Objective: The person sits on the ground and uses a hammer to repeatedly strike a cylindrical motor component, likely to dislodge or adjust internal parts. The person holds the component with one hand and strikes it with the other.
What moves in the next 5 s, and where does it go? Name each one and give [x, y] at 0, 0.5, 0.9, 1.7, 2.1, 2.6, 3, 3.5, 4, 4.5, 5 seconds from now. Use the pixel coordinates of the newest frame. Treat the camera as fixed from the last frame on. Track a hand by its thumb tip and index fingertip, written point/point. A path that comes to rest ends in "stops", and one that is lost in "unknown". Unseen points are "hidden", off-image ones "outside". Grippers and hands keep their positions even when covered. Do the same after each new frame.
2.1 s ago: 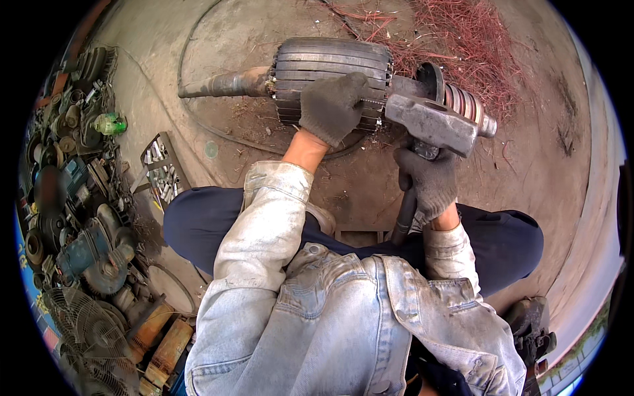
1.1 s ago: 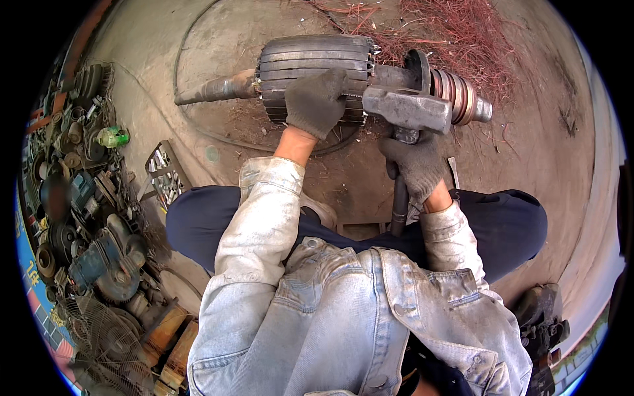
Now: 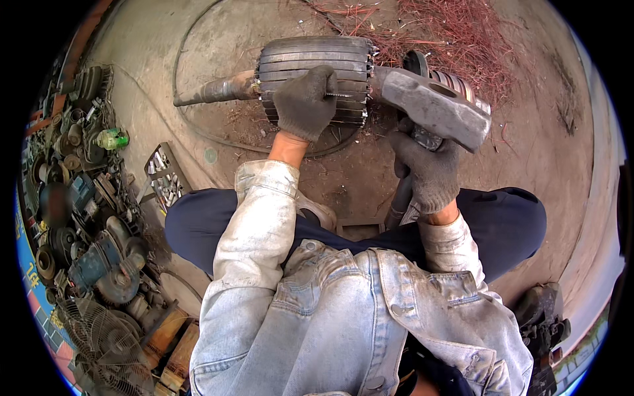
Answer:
short-handled sledgehammer: [433, 119] [406, 127] [384, 120] [351, 121] [346, 100] [340, 120] [352, 111] [351, 121] [343, 138] [418, 168] [460, 163]
flat steel blade: [337, 95] [344, 99] [338, 91] [322, 90] [311, 92] [298, 95] [295, 97] [281, 107] [189, 118] [242, 104] [263, 104]
motor rotor with shaft: [315, 80] [315, 80] [315, 80] [315, 80] [315, 80] [315, 80] [315, 80] [315, 80] [320, 81] [332, 78] [329, 72]
left hand: [334, 76]/[334, 70] [346, 88]/[349, 82] [333, 77]/[334, 67] [321, 83]/[321, 71] [325, 87]/[326, 75] [297, 80]/[293, 71] [292, 90]/[290, 82] [275, 90]/[271, 85] [200, 106]/[207, 110] [260, 97]/[263, 100] [277, 97]/[282, 104]
right hand: [397, 134]/[396, 135] [389, 151]/[392, 150] [372, 149]/[377, 143] [348, 151]/[353, 144] [345, 132]/[351, 130] [336, 141]/[340, 132] [331, 142]/[336, 134] [333, 149]/[337, 143] [327, 168]/[335, 161] [393, 190]/[399, 186] [434, 183]/[440, 182]

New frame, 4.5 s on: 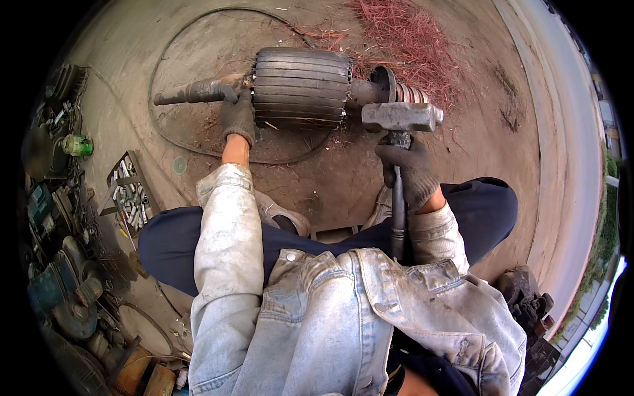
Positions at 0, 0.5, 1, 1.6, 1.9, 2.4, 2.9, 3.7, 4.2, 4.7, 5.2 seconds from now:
short-handled sledgehammer: [400, 126] [432, 123] [411, 130] [420, 166] [335, 86] [240, 76] [227, 78] [368, 75] [214, 81] [172, 100] [195, 70]
flat steel blade: [229, 93] [251, 92] [274, 94] [276, 94] [278, 92] [274, 93] [292, 91] [287, 89] [249, 99] [258, 98] [237, 88]
left hand: [247, 87]/[248, 92] [265, 86]/[266, 95] [236, 67]/[258, 63] [265, 67]/[278, 75] [281, 77]/[282, 77] [285, 81]/[297, 85] [305, 85]/[309, 85] [281, 70]/[290, 69] [261, 82]/[271, 87] [271, 89]/[278, 93] [246, 71]/[252, 80]
right hand: [382, 147]/[385, 146] [414, 141]/[418, 142] [394, 146]/[396, 148] [384, 216]/[388, 192] [337, 151]/[338, 127] [260, 120]/[256, 92] [262, 102]/[252, 82] [375, 114]/[368, 110] [245, 105]/[235, 85] [195, 109]/[200, 90] [200, 80]/[210, 62]

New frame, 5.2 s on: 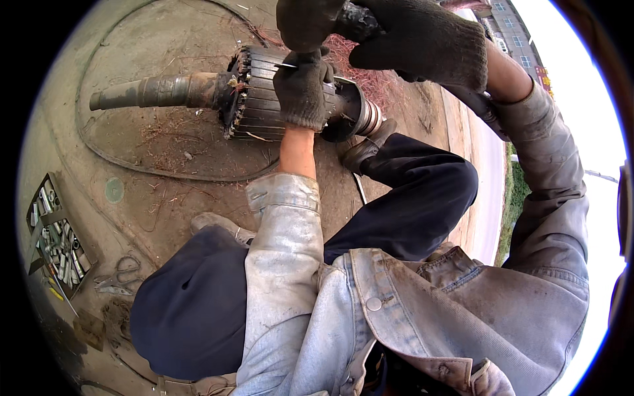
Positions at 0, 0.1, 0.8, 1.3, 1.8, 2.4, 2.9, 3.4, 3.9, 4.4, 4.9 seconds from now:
short-handled sledgehammer: [317, 18] [356, 16] [274, 21] [297, 60] [430, 76] [421, 107] [389, 72] [209, 13] [223, 36] [283, 55] [285, 36]
flat steel blade: [292, 67] [292, 58] [292, 82] [310, 76] [326, 71] [342, 50] [266, 66] [273, 71] [276, 72] [288, 79] [314, 78]
left hand: [318, 52]/[321, 65] [307, 39]/[317, 47] [318, 70]/[322, 73] [330, 78]/[331, 79] [312, 42]/[325, 48] [326, 26]/[337, 34] [284, 42]/[294, 50] [274, 55]/[282, 65] [290, 60]/[297, 66] [316, 75]/[316, 79] [325, 67]/[333, 71]
right hand: [340, 36]/[339, 22] [378, 59]/[371, 40] [341, 65]/[316, 29] [342, 82]/[337, 70] [428, 102]/[418, 94] [424, 130]/[415, 124] [396, 110]/[385, 96] [263, 32]/[272, 20] [286, 44]/[281, 36] [330, 73]/[329, 57] [340, 52]/[326, 34]

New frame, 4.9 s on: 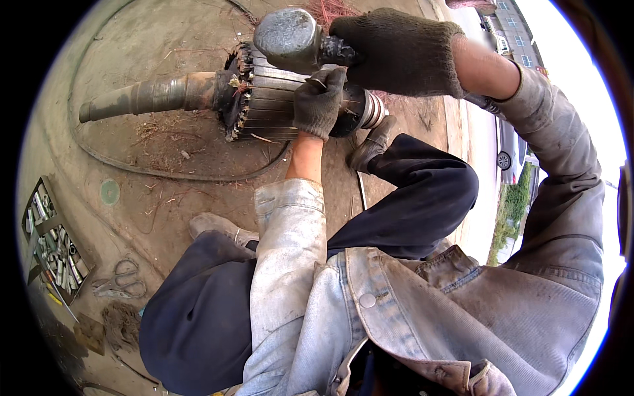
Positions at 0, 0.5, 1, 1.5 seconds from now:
short-handled sledgehammer: [295, 43] [323, 27] [321, 44] [442, 108]
flat steel blade: [319, 83] [321, 80] [331, 80] [346, 65]
left hand: [332, 72]/[339, 76] [337, 78]/[341, 78] [353, 77]/[353, 84] [346, 42]/[359, 48]
right hand: [355, 64]/[340, 43] [358, 72]/[341, 48] [376, 71]/[363, 53] [441, 133]/[431, 130]

